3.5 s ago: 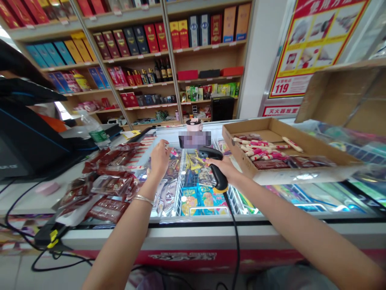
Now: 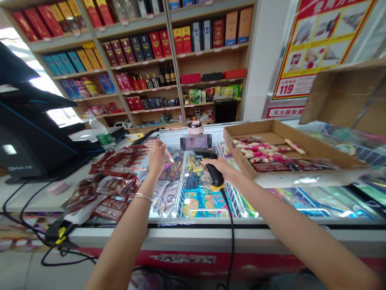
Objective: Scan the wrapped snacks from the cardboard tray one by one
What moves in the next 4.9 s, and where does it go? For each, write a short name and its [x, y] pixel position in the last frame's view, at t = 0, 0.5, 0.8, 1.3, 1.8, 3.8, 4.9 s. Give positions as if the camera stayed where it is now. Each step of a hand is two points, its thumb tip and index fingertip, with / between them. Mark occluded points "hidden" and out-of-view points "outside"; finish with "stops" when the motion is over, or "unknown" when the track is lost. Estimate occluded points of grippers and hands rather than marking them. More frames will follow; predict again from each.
black and yellow barcode scanner: [212, 167] [211, 167] [212, 169] [211, 170] [225, 150] [216, 158] [218, 160]
thin sausage stick in pink wrapper: [168, 155] [166, 152] [166, 151] [166, 150] [170, 141] hidden hidden
right hand: [202, 162]/[203, 161] [202, 164]/[202, 163] [201, 166]/[202, 163] [201, 166]/[201, 162] [214, 145]/[215, 142] [208, 153]/[209, 155] [209, 154]/[210, 157]

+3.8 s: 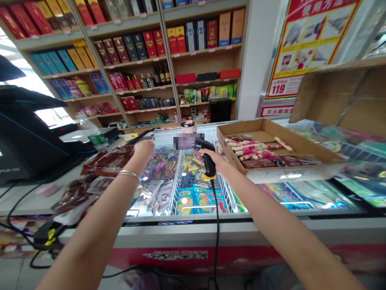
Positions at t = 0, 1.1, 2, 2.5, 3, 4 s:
thin sausage stick in pink wrapper: hidden hidden [160, 151] [162, 150] [165, 149] [172, 145]

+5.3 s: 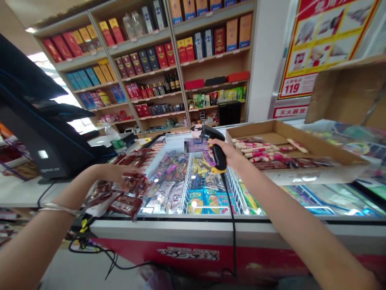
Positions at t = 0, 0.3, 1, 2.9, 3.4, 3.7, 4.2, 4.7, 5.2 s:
black and yellow barcode scanner: [217, 148] [219, 160] [220, 159] [205, 172] [239, 141] [354, 127] [373, 131] [284, 115] [218, 157]
dark red snack packet: [133, 183] [133, 183] [135, 138] [169, 153] [167, 147] [205, 124] [252, 137] [248, 138] [248, 138]
left hand: [123, 159]/[121, 158] [126, 190]/[140, 177] [140, 147]/[138, 134] [167, 152]/[167, 153] [165, 147]/[165, 146] [210, 130]/[204, 120] [243, 133]/[244, 132] [154, 150]/[150, 144] [146, 157]/[144, 148]
right hand: [210, 142]/[209, 145] [211, 154]/[211, 156] [212, 153]/[213, 156] [197, 169]/[198, 167] [229, 138]/[229, 135] [349, 120]/[337, 127] [363, 123]/[353, 129] [278, 108]/[270, 113] [211, 150]/[211, 153]

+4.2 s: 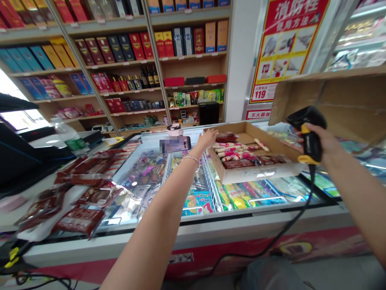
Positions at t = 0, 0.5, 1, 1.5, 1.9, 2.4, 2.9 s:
black and yellow barcode scanner: [311, 134] [249, 118] [193, 158] [195, 157] [194, 158] [183, 172] [184, 174]
dark red snack packet: [106, 155] hidden hidden hidden [109, 149] [119, 135] [145, 148]
left hand: [217, 134]/[218, 132] [123, 152]/[118, 145] [114, 161]/[111, 149] [112, 159]/[112, 153] [114, 155]/[112, 152] [117, 141]/[113, 135] [143, 153]/[140, 153]
right hand: [305, 127]/[298, 132] [244, 111]/[237, 115] [185, 151]/[186, 154] [188, 149]/[189, 152] [188, 151]/[189, 154] [175, 165]/[176, 165] [174, 166]/[176, 167]

